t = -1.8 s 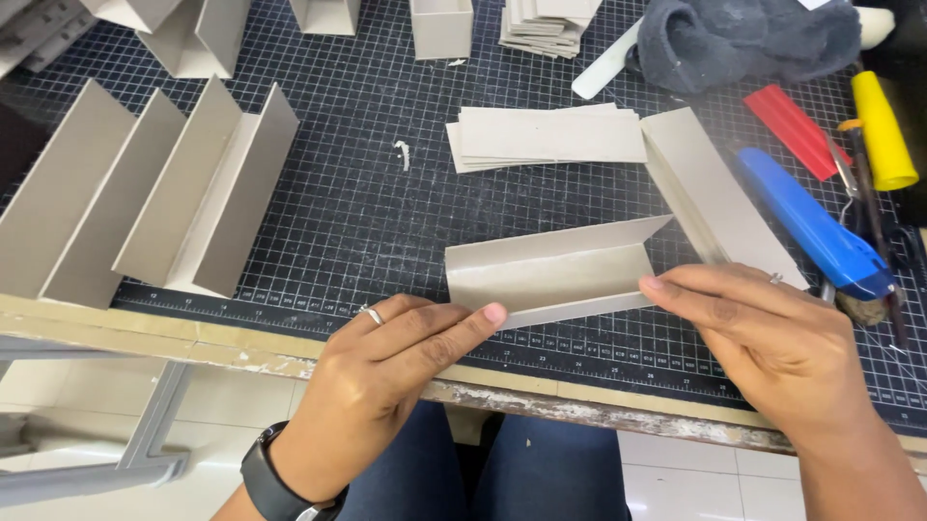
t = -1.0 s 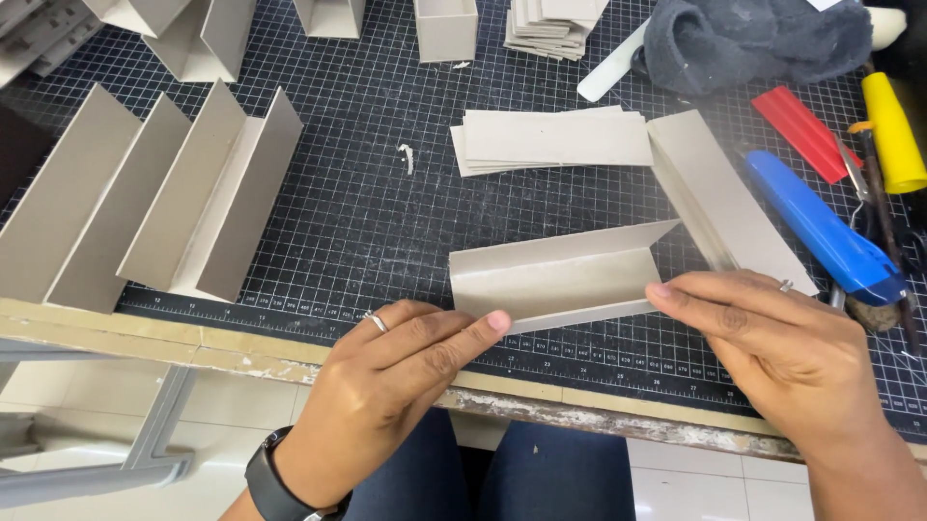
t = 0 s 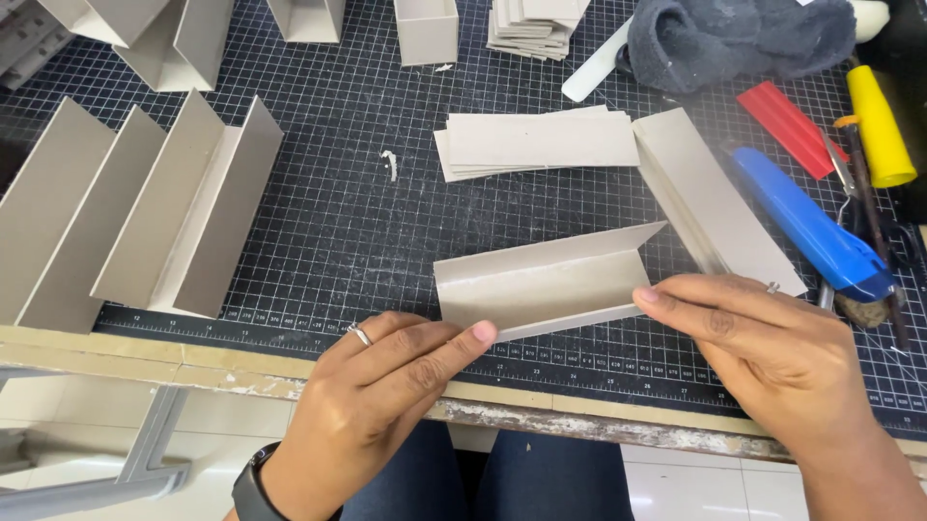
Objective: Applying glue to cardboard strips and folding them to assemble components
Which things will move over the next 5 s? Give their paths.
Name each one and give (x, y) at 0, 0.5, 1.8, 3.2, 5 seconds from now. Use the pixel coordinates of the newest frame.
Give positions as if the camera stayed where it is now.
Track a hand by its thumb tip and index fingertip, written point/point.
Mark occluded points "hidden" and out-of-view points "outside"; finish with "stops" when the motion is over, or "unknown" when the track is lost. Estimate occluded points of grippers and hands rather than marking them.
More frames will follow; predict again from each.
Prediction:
grey U-shaped cardboard channel: (65, 216) (65, 216) (65, 216) (65, 216) (1, 318)
left hand: (456, 367)/(485, 327) (453, 366)/(485, 327) (452, 363)/(486, 329) (426, 380)/(433, 338) outside
right hand: (680, 314)/(645, 296) (682, 316)/(646, 296) (621, 327)/(589, 305) (664, 325)/(664, 274) (714, 294)/(720, 250)

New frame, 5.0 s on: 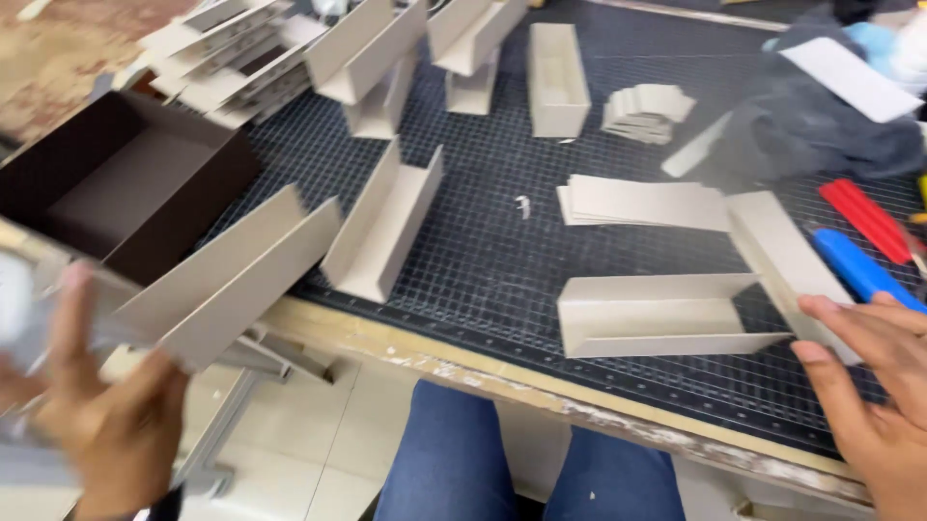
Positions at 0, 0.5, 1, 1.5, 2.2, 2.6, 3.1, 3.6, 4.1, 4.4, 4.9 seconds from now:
grey U-shaped cardboard channel: (232, 281) (398, 317) (587, 358) (803, 404) (827, 412) (824, 418) (826, 417) (823, 416) (821, 418) (817, 414) (809, 415)
right hand: (807, 343)/(814, 304) outside outside outside outside outside outside outside outside outside outside

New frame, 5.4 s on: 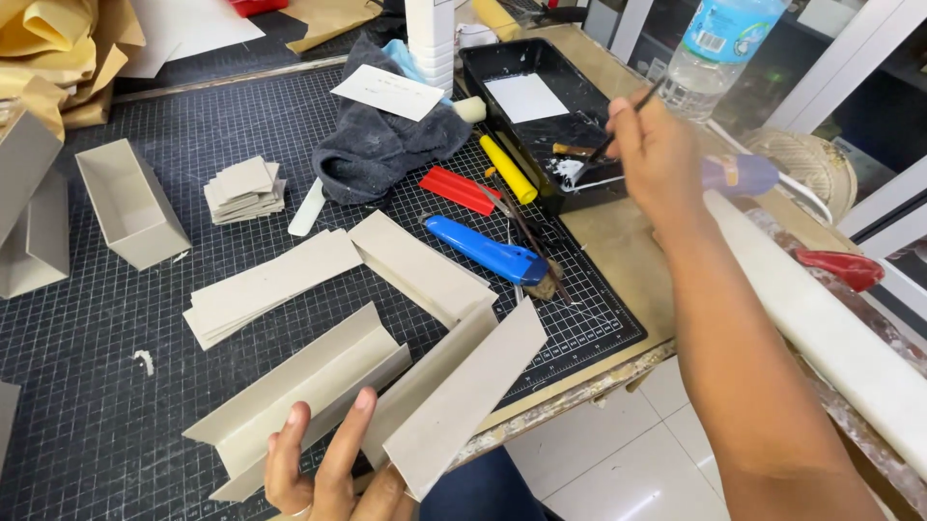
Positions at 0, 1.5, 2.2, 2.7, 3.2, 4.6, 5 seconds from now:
thin black glue brush: (617, 133) (640, 410) (651, 413) (606, 456) (655, 409) (621, 145) (630, 147)
left hand: (398, 440)/(399, 484) (406, 448)/(410, 476) (413, 446)/(411, 467) (407, 449)/(410, 474) (396, 450)/(409, 476) (385, 444)/(398, 494) (391, 449)/(403, 487)
right hand: (615, 108)/(607, 132) (683, 399)/(639, 408) (681, 402)/(635, 410) (644, 448)/(594, 449) (683, 402)/(639, 405) (630, 125)/(622, 138) (639, 124)/(627, 141)

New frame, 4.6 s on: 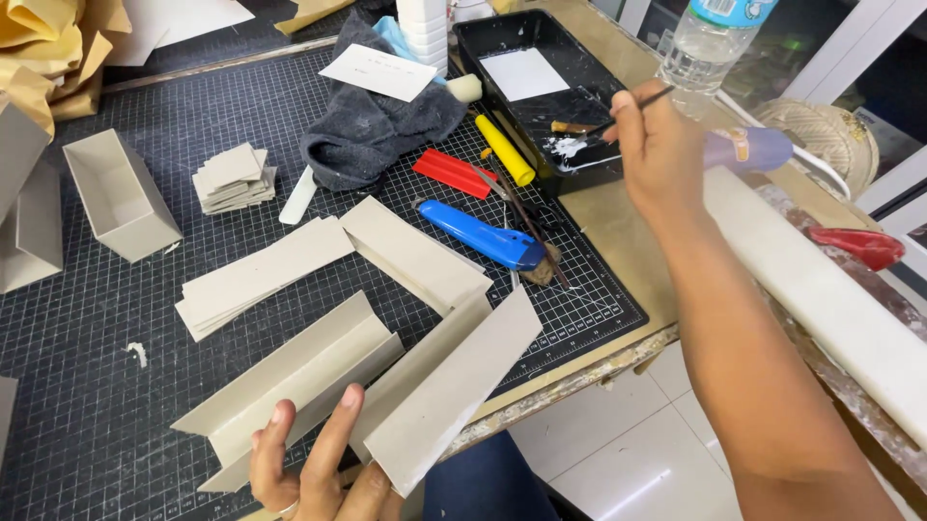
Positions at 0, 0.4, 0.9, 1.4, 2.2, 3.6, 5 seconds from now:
thin black glue brush: (618, 119) (628, 120) (704, 252) (664, 355) (671, 332) (636, 120) (668, 313)
left hand: (367, 434)/(383, 482) (374, 439)/(388, 476) (373, 443)/(388, 465) (370, 433)/(390, 465) (378, 433)/(396, 465) (363, 451)/(370, 484) (373, 431)/(391, 448)
right hand: (627, 96)/(620, 110) (638, 95)/(625, 114) (755, 242)/(748, 232) (700, 346)/(662, 355) (702, 323)/(671, 333) (648, 98)/(635, 114) (700, 305)/(667, 315)

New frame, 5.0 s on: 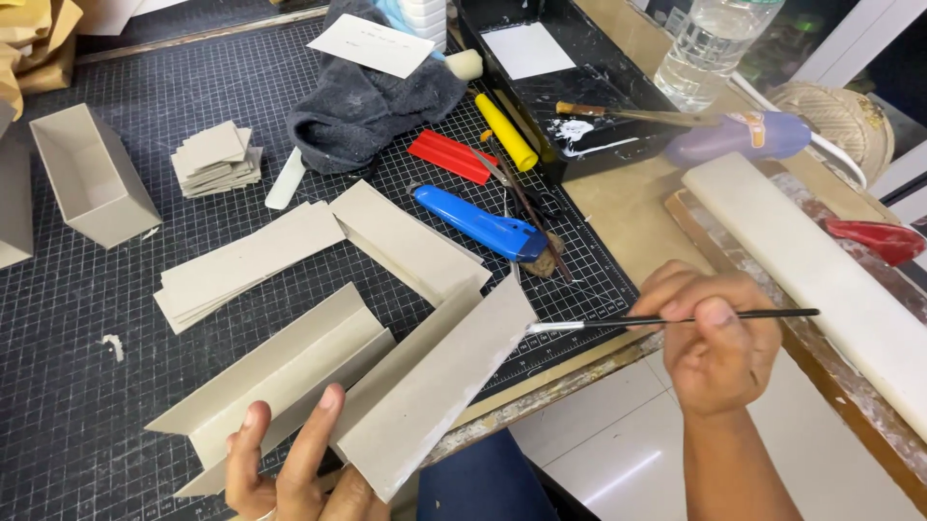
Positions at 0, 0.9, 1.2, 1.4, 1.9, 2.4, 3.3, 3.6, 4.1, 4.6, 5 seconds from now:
thin black glue brush: (674, 318) (684, 328) (697, 309) (662, 313) (678, 304) (684, 309) (678, 328) (639, 353) (624, 405) (628, 404) (625, 442)
left hand: (355, 440)/(375, 457) (354, 443)/(371, 467) (342, 445)/(364, 474) (357, 444)/(370, 469) (359, 444)/(377, 458) (366, 447)/(382, 457) (344, 446)/(368, 474) (349, 442)/(370, 470) (376, 460)/(379, 493) (387, 455)/(384, 474) (382, 455)/(385, 470)
right hand: (709, 311)/(672, 321) (722, 319)/(689, 325) (742, 294)/(709, 308) (706, 282)/(672, 304) (711, 281)/(679, 298) (718, 285)/(688, 305) (706, 309)/(682, 323) (679, 329)/(650, 343) (666, 381)/(628, 395) (663, 379)/(637, 390) (662, 414)/(640, 418)

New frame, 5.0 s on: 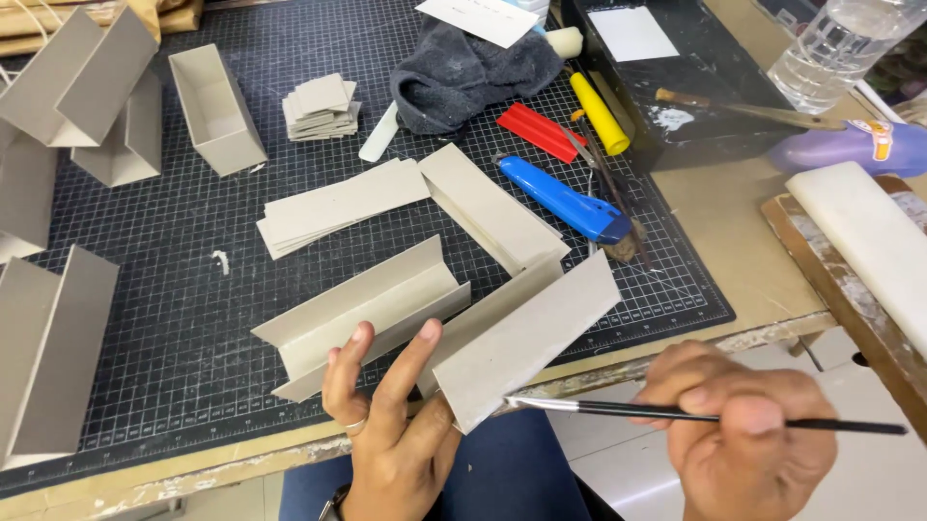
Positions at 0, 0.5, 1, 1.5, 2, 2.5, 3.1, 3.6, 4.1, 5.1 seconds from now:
grey U-shaped cardboard channel: (517, 337) (520, 338) (521, 337) (523, 335) (521, 337) (515, 338) (508, 338) (491, 330) (457, 298) (74, 134)
thin black glue brush: (705, 417) (686, 425) (672, 445) (681, 432) (698, 404) (754, 338) (776, 310) (721, 116) hidden hidden
left hand: (455, 391)/(453, 407) (448, 391)/(450, 412) (453, 391)/(456, 403) (452, 389)/(453, 409) (455, 390)/(450, 410) (449, 389)/(447, 407) (441, 391)/(440, 419) (429, 405)/(426, 399) (381, 391)/(385, 379) (43, 227)/(67, 267)
right hand: (753, 394)/(725, 397) (726, 403)/(695, 411) (716, 423)/(683, 420) (724, 403)/(690, 409) (732, 375)/(700, 393) (801, 317)/(769, 336) (831, 289)/(806, 303) (734, 116)/(723, 117) (742, 219)/(804, 162) (444, 128)/(447, 100)

